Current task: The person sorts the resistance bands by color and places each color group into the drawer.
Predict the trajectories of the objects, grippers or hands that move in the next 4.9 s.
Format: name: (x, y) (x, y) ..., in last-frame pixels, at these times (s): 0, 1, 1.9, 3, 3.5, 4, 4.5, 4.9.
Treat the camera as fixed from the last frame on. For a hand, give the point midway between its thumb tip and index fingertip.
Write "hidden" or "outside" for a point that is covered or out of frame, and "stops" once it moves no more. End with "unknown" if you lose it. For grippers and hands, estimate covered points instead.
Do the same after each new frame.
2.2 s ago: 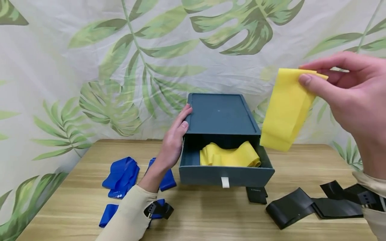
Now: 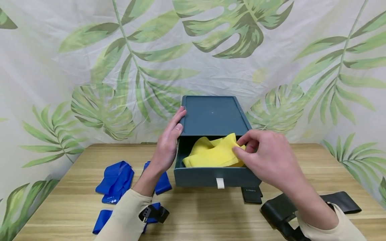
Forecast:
teal drawer with white pull tab: (219, 168) (219, 168) (220, 167) (218, 150) (216, 145) stops
right hand: (228, 148) (231, 143) (213, 188) (210, 160) (209, 153) (212, 154) (211, 166) (206, 171)

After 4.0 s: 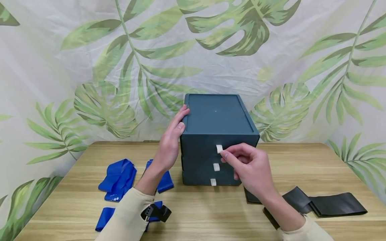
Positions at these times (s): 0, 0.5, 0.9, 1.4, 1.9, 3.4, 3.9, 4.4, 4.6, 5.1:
teal drawer with white pull tab: (216, 163) (216, 163) (216, 163) (216, 164) (218, 170) (219, 179) stops
right hand: (215, 154) (214, 165) (209, 170) (208, 170) (210, 180) (212, 199) (235, 186) (263, 142) (253, 145) (247, 157)

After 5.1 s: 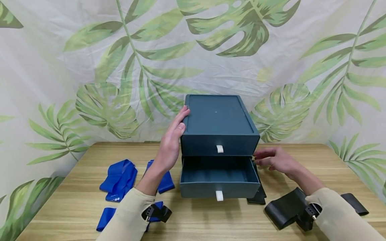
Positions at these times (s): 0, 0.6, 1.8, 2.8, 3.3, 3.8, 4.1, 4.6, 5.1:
black resistance band with white print: (260, 191) (260, 189) (272, 153) (213, 147) (199, 161) (213, 170) (218, 174) stops
right hand: (247, 157) (245, 161) (277, 133) (224, 126) (204, 150) (216, 166) (227, 167) (246, 160) (271, 164)

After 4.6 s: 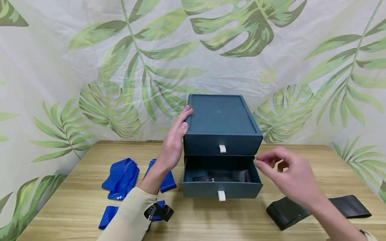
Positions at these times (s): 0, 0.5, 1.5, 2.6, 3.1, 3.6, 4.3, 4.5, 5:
black resistance band: (288, 212) (288, 212) (285, 216) (286, 192) (290, 176) (275, 157) (213, 154) (208, 152) (203, 164)
right hand: (248, 161) (274, 166) (263, 210) (280, 172) (291, 152) (282, 127) (220, 131) (214, 133) (208, 149)

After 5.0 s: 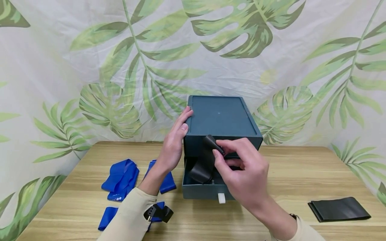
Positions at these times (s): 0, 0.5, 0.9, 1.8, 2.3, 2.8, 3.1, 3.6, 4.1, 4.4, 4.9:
black resistance band: (204, 163) (210, 168) (217, 172) stops
black resistance band: (340, 210) (340, 210) (340, 210) (340, 210) (340, 210) (340, 210) (340, 210) (332, 209) (336, 209) (319, 196) (291, 164)
right hand: (208, 148) (215, 164) (226, 169) (256, 165) (299, 181) (305, 197) (303, 202) (303, 205) (304, 198) (300, 184) (287, 170)

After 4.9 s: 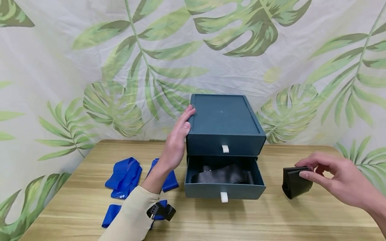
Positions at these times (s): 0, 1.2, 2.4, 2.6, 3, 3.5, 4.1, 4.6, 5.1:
black resistance band: (297, 182) (238, 145) (213, 169) (217, 171) (222, 172) (224, 171) (227, 172) stops
right hand: (291, 171) (240, 127) (217, 161) (225, 166) (233, 171) (237, 165) (242, 165) (240, 169) (218, 200)

